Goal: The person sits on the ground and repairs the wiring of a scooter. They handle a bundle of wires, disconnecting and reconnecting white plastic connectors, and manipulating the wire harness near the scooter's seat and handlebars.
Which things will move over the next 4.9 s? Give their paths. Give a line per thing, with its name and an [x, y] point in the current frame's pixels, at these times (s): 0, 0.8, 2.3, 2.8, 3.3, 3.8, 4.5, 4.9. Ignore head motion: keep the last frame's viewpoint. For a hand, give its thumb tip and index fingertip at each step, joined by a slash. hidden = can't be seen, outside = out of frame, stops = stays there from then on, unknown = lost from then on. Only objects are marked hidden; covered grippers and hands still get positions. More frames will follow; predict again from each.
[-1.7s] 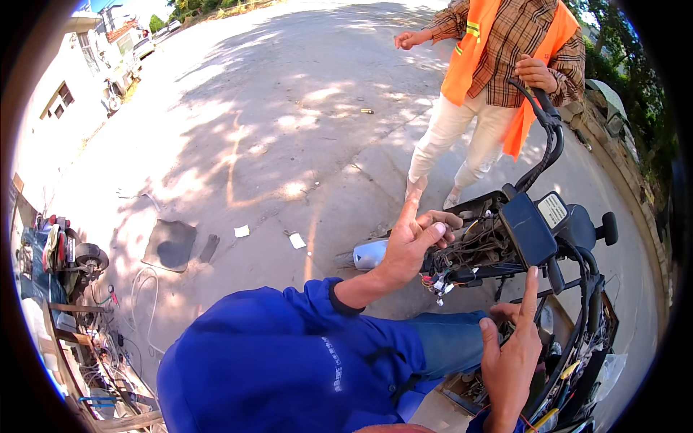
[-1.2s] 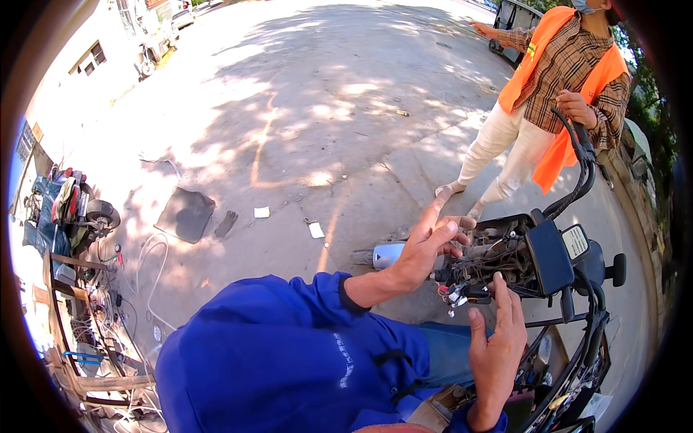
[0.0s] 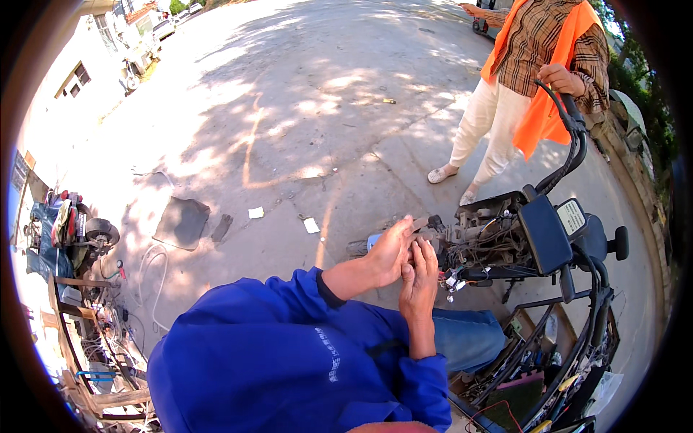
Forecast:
left hand: [410, 216]/[427, 225] [442, 310]/[448, 282] [227, 42]/[200, 30] [343, 168]/[337, 143] [422, 273]/[423, 264] [435, 284]/[433, 274] [443, 273]/[437, 274] [448, 278]/[445, 275]
right hand: [404, 266]/[419, 243] [453, 281]/[434, 263] [445, 273]/[430, 264] [450, 289]/[450, 282] [450, 287]/[460, 284] [440, 281]/[448, 278] [448, 288]/[458, 280] [453, 289]/[464, 282]

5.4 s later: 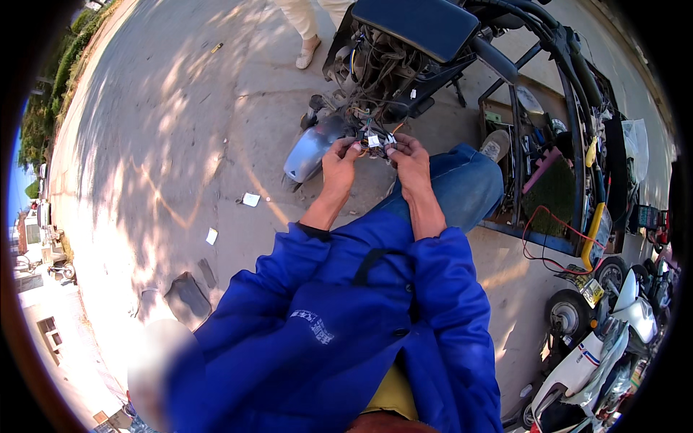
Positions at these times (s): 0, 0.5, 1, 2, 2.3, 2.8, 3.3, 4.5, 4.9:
left hand: [358, 144]/[357, 140] [361, 146]/[357, 137] [349, 143]/[348, 133] [350, 146]/[348, 131] [349, 143]/[349, 134] [347, 145]/[345, 135] [367, 150]/[363, 134] [357, 140]/[352, 126] [361, 144]/[357, 129]
right hand: [389, 150]/[394, 136] [373, 146]/[382, 128] [378, 142]/[384, 126] [379, 150]/[389, 130] [378, 148]/[384, 131] [380, 148]/[384, 134] [379, 148]/[382, 135] [388, 140]/[390, 131] [383, 143]/[384, 132]

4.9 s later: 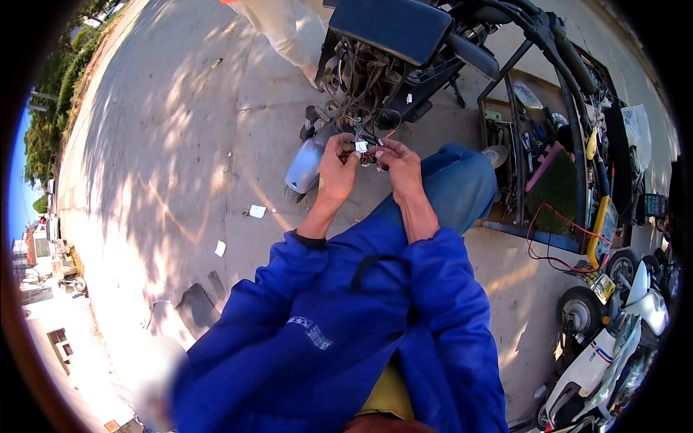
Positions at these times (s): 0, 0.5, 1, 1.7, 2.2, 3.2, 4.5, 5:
left hand: [357, 155]/[353, 139] [371, 167]/[366, 151] [363, 162]/[360, 152] [359, 159]/[353, 149] [347, 155]/[341, 147] [346, 151]/[342, 144] [364, 161]/[364, 150] [356, 152]/[355, 144]
right hand: [379, 152]/[380, 141] [380, 148]/[385, 139] [383, 149]/[385, 138] [382, 153]/[389, 142] [380, 157]/[389, 145] [368, 165]/[377, 149] [375, 160]/[378, 153] [393, 142]/[406, 134]

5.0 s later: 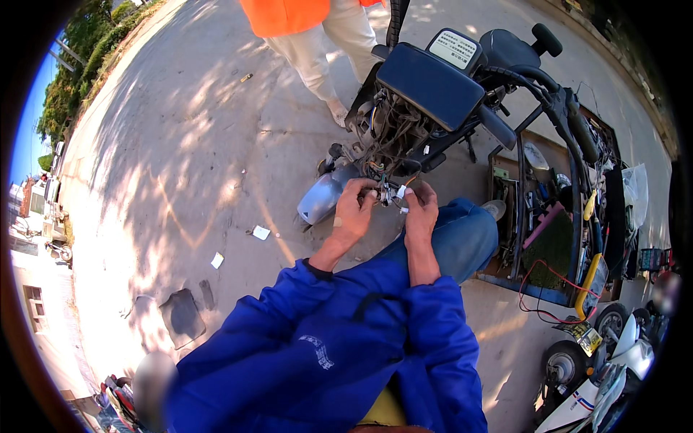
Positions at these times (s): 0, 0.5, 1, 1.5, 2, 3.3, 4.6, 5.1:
left hand: [373, 193]/[374, 186] [371, 132]/[366, 131] [366, 130]/[361, 128] [370, 132]/[368, 128] [378, 125]/[372, 124] [385, 109]/[385, 105] stops
right hand: [408, 189]/[421, 183] [409, 182]/[425, 178] [401, 177]/[402, 170] [394, 177]/[393, 173] [404, 186]/[406, 179] [410, 185]/[412, 179] stops

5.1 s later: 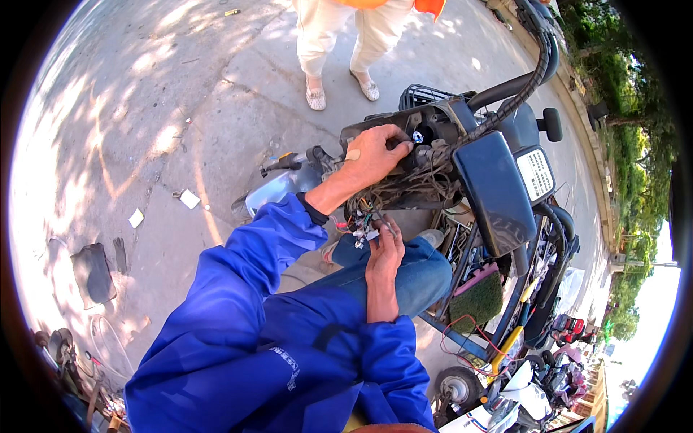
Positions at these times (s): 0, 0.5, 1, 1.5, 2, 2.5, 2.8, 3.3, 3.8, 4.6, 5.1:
wire bundle with white plastic connectors: [362, 229] [362, 228] [361, 228] [361, 228] [361, 229] [358, 231] [354, 230] [349, 228] [357, 231] [356, 230] [347, 233]
left hand: [407, 146]/[400, 144] [406, 147]/[401, 144] [406, 148]/[401, 144] [405, 149]/[399, 146] [398, 154]/[396, 146] [353, 161]/[355, 155] [333, 211]/[335, 205] [343, 242]/[348, 232] [350, 240]/[354, 230] [334, 224]/[338, 223] [326, 225]/[330, 222]
right hand: [386, 226]/[387, 216] [386, 226]/[387, 215] [385, 226]/[387, 217] [385, 225]/[387, 216] [384, 225]/[386, 216] [387, 224]/[381, 215] [378, 230]/[377, 221] [348, 241]/[353, 229] [341, 256]/[358, 238] [361, 256]/[380, 241] [351, 248]/[370, 228]

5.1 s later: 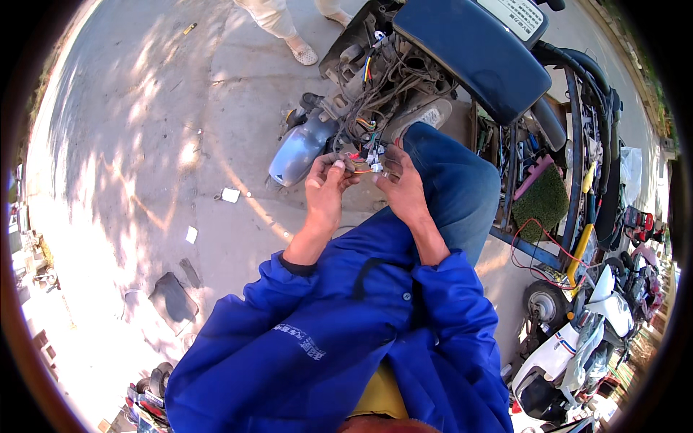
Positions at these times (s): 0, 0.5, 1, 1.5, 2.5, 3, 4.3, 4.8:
left hand: [338, 161]/[342, 157] [356, 144]/[356, 140] [358, 173]/[344, 154] [354, 159]/[348, 149] [356, 163]/[347, 154] [362, 167]/[352, 155] [375, 178]/[370, 170] [357, 156]/[346, 147]
right hand: [376, 175]/[391, 149] [380, 154]/[374, 155] [383, 159]/[378, 152] [371, 152]/[369, 153] [380, 165]/[374, 149] [377, 157]/[371, 150] [392, 155]/[377, 152] [399, 153]/[389, 153]

